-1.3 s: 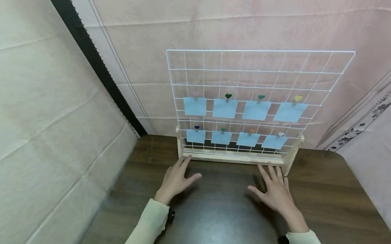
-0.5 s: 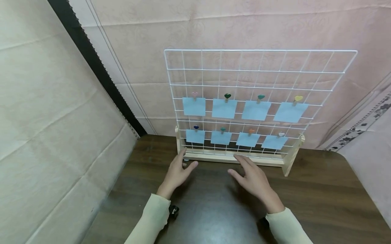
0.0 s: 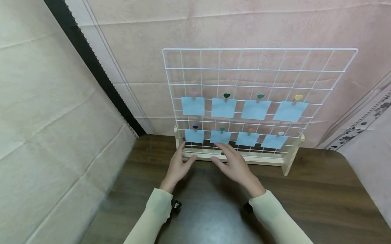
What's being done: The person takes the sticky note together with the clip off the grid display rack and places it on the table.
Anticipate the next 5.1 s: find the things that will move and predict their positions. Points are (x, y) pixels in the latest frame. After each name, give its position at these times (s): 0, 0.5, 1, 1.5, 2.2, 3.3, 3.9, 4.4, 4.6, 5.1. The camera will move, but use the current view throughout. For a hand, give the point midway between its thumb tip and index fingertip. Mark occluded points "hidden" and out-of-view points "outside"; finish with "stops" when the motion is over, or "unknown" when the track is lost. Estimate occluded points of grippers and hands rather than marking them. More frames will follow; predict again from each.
dark blue heart clip: (195, 128) (195, 128) (195, 128) (195, 128) (195, 127) (195, 127) (197, 127) (199, 126) (200, 127) (204, 129)
left hand: (189, 148) (188, 143) (187, 140) stops
right hand: (211, 151) (203, 139) (199, 132) (195, 128) (193, 125) (192, 125) (194, 125) (197, 124) (197, 124) (201, 126)

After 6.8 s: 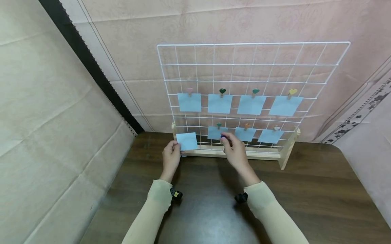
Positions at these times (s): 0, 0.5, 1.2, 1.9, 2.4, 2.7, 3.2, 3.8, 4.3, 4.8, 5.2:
light blue sticky note: (187, 141) (185, 146) (182, 151) (182, 155) (181, 156) (179, 159) (178, 161) (178, 162) (178, 164) (178, 165) (177, 168)
dark blue heart clip: (223, 137) (230, 141) (242, 147) (253, 155) (257, 158) (260, 161) (265, 163) (268, 170) (272, 173) (275, 175) (275, 177)
left hand: (179, 145) (178, 149) (175, 153) (173, 157) (172, 159) (171, 160) (169, 163) (169, 164) (168, 167) (168, 170) (167, 172)
right hand: (220, 135) (228, 140) (240, 146) (251, 153) (255, 156) (259, 158) (263, 161) (267, 169) (270, 170) (274, 173) (273, 176)

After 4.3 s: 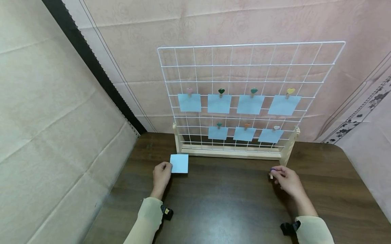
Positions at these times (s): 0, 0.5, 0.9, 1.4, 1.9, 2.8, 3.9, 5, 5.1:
light blue sticky note: (179, 163) (179, 166) (177, 171) (174, 176) (174, 176) (174, 177) (171, 176) stops
left hand: (170, 166) (170, 169) (169, 171) (165, 174) (166, 176) (167, 176) (166, 174) (173, 169) (175, 168)
right hand: (271, 170) (275, 172) (274, 175) (274, 177) (275, 176) (275, 177) (274, 174) (261, 168) (260, 168)

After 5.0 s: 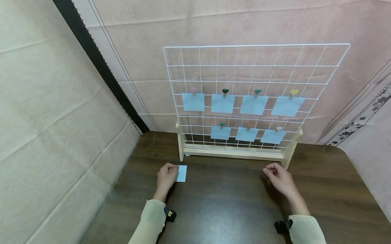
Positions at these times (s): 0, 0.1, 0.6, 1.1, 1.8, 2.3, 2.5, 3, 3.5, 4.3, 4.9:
left hand: (176, 168) (177, 167) (184, 162) (190, 160) (193, 156) (197, 151) (200, 149) (205, 145) (208, 142) (211, 134) (211, 136)
right hand: (263, 169) (262, 168) (254, 163) (245, 158) (237, 149) (233, 142) (232, 139) (229, 131) (225, 125) (221, 122) (220, 123)

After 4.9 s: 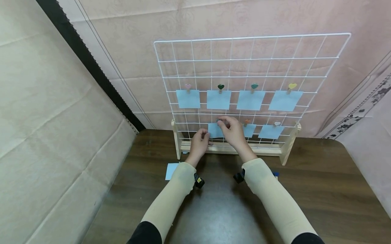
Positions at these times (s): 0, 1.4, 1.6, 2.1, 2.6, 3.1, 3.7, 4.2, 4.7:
light blue sticky note: (215, 131) (214, 133) (214, 135) (213, 139) (211, 143) (209, 145) (208, 150) (207, 154) (205, 155)
teal heart clip: (219, 121) (221, 122) (222, 122) (224, 127) (229, 135) (233, 138) (238, 144) (242, 147) (247, 151)
left hand: (208, 133) (205, 135) (205, 137) (203, 141) (202, 145) (199, 148) (198, 151) (198, 154) (196, 157)
right hand: (216, 119) (218, 119) (219, 119) (221, 125) (226, 133) (230, 136) (236, 142) (240, 145) (245, 148)

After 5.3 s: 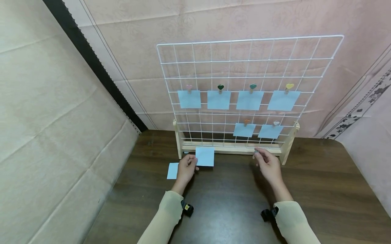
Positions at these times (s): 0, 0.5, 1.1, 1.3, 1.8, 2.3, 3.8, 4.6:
light blue sticky note: (205, 157) (204, 158) (203, 159) (202, 159) (201, 161) (200, 163) (198, 170) (198, 171)
teal heart clip: (255, 152) (258, 155) (264, 157) (266, 158) (273, 162) (280, 166) (281, 173) (282, 175)
left hand: (196, 158) (195, 158) (194, 160) (193, 160) (192, 161) (190, 163) (192, 171) (190, 173)
right hand: (254, 151) (257, 153) (263, 155) (265, 155) (273, 159) (279, 163) (281, 171) (281, 173)

